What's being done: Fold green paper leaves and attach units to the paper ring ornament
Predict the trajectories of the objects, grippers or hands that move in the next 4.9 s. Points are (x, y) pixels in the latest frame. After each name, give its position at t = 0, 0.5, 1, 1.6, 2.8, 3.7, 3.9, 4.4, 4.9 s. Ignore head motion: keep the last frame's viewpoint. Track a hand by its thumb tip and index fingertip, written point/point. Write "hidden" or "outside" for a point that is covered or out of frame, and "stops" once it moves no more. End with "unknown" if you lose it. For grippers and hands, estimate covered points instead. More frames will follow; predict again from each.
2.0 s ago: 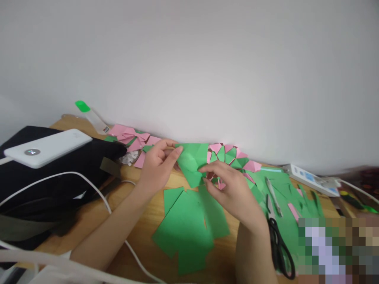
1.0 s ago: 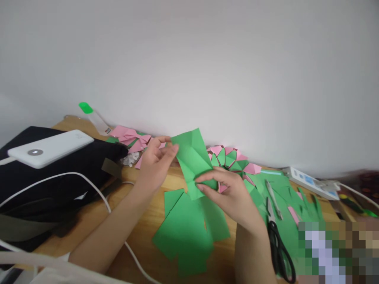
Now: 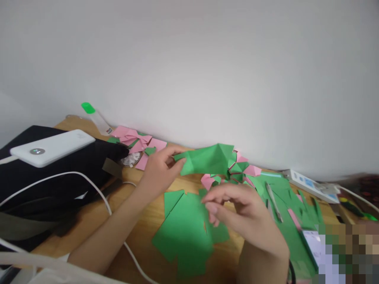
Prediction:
green origami paper leaf: (207, 160) (200, 179) (206, 186) (204, 184) (204, 176) (205, 195) (207, 199) (211, 191) (195, 194)
left hand: (185, 159)/(188, 155) (200, 179)/(204, 176) (179, 177)/(202, 173) (188, 179)/(203, 171) (200, 169)/(207, 170) (201, 174)/(199, 183) (203, 178)/(200, 186) (204, 177)/(201, 172) (203, 178)/(205, 167)
right hand: (207, 200)/(205, 199) (216, 175)/(210, 173) (220, 189)/(207, 184) (218, 189)/(205, 181) (217, 175)/(220, 165) (210, 178)/(206, 183) (207, 182)/(205, 186) (216, 176)/(216, 179) (204, 188)/(205, 166)

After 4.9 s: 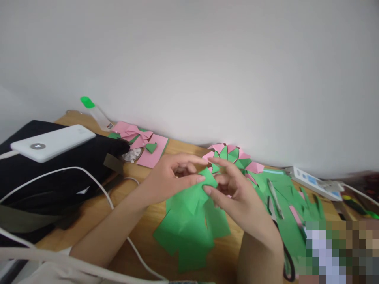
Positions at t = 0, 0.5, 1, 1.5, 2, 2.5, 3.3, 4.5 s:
green origami paper leaf: (197, 191) (204, 166) (200, 179) (202, 181) (200, 181) (200, 172) (200, 172) (201, 175)
left hand: (205, 175)/(207, 163) (201, 172)/(199, 158) (193, 174)/(206, 155) (183, 173)/(199, 172) (193, 178)/(207, 168) (201, 165)/(207, 167) (197, 168)/(198, 167) (199, 171)/(198, 172)
right hand: (206, 185)/(207, 162) (203, 177)/(203, 177) (214, 173)/(205, 171) (215, 184)/(202, 180) (208, 179)/(200, 175) (204, 174)/(198, 168) (212, 164)/(209, 156) (206, 169)/(203, 174)

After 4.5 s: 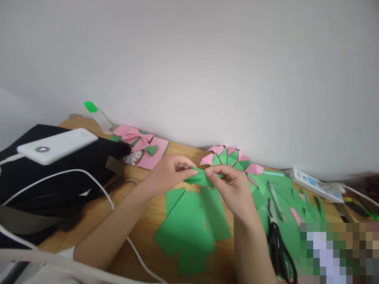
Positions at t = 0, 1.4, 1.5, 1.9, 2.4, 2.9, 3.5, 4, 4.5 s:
green origami paper leaf: (201, 177) (199, 163) (200, 163) (196, 179) (200, 167) (199, 173) (200, 174) (201, 169) (201, 175)
left hand: (199, 172)/(197, 174) (197, 165)/(196, 156) (197, 165)/(197, 156) (197, 172)/(197, 162) (199, 164)/(196, 172) (198, 170)/(195, 178) (198, 173)/(193, 183) (201, 170)/(199, 176) (200, 176)/(198, 179)
right hand: (205, 170)/(203, 176) (208, 167)/(201, 164) (209, 165)/(201, 164) (204, 175)/(196, 170) (209, 170)/(210, 162) (207, 176)/(203, 161) (212, 173)/(204, 161) (209, 172)/(209, 157) (208, 172)/(207, 158)

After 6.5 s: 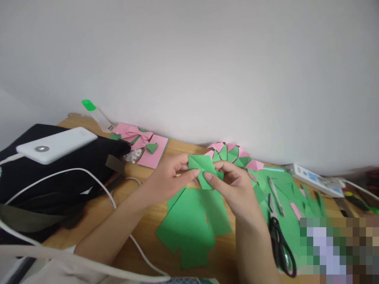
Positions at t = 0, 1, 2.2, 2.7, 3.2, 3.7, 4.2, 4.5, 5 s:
green origami paper leaf: (204, 170) (203, 168) (185, 225) (183, 225) (193, 198) (188, 200) stops
thin roll of white tape: (127, 192) (127, 192) (127, 192) (127, 192) (128, 192) (163, 181) (173, 190) (178, 190) (180, 191)
left hand: (202, 171)/(203, 171) (206, 169)/(204, 166) (183, 219)/(178, 229) (186, 216)/(182, 218) (138, 197)/(137, 201) (161, 192)/(162, 197) (177, 187)/(177, 172) (180, 189)/(189, 185) (181, 190)/(191, 176)
right hand: (205, 173)/(206, 173) (208, 170)/(207, 173) (191, 226)/(190, 235) (189, 226)/(192, 232) (194, 203)/(198, 205) (168, 188)/(168, 174) (179, 178)/(173, 169) (183, 182)/(181, 173) (190, 186)/(186, 172)

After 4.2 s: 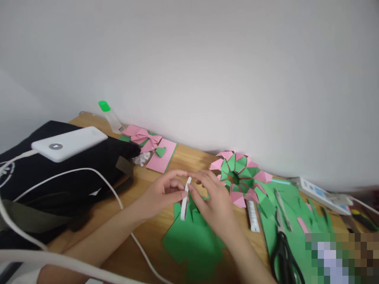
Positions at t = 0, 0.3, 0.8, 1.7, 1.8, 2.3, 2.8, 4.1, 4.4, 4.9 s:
thin roll of white tape: (186, 198) (191, 198) (192, 199) (144, 182) (144, 187) (146, 193) stops
small piece of white tape: hidden hidden (196, 197) (198, 211) (198, 212) (198, 220) (195, 217) (200, 263) (212, 227) (210, 211)
left hand: (191, 195)/(189, 179) (193, 197)/(200, 193) (194, 198)/(202, 184) (153, 187)/(154, 179) (152, 191)/(153, 188) (195, 241)/(199, 250) (191, 216)/(194, 216) (188, 247)/(195, 233) outside (172, 281)/outside
right hand: (192, 185)/(186, 176) (195, 190)/(193, 181) (202, 194)/(198, 180) (170, 268)/(163, 243) (180, 252)/(173, 227) (207, 219)/(202, 210) (212, 222)/(203, 210) (206, 261)/(206, 268) (219, 236)/(215, 233) (213, 219)/(212, 209)

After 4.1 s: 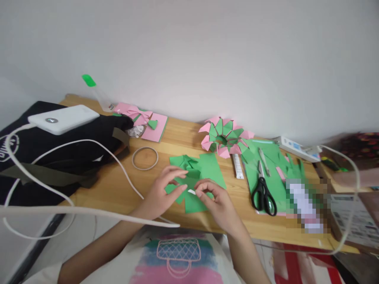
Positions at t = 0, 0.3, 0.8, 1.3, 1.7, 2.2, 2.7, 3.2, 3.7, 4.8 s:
small piece of white tape: (192, 192) (201, 171) (200, 163) (197, 165) (197, 162) (201, 157) (203, 156) (202, 162) stops
left hand: (183, 185)/(188, 177) (174, 215)/(176, 224) (172, 204)/(171, 217) (177, 197)/(174, 210) (186, 170)/(188, 169) (190, 169)/(191, 167) (191, 169)/(191, 169) (192, 172)/(191, 170) (191, 170)/(190, 171) (192, 171)/(193, 173)
right hand: (196, 189)/(197, 195) (206, 174)/(204, 175) (202, 167)/(202, 162) (203, 170)/(199, 167) (202, 174)/(199, 165) (199, 174)/(202, 157) (200, 175)/(204, 156) (203, 177)/(202, 161) stops

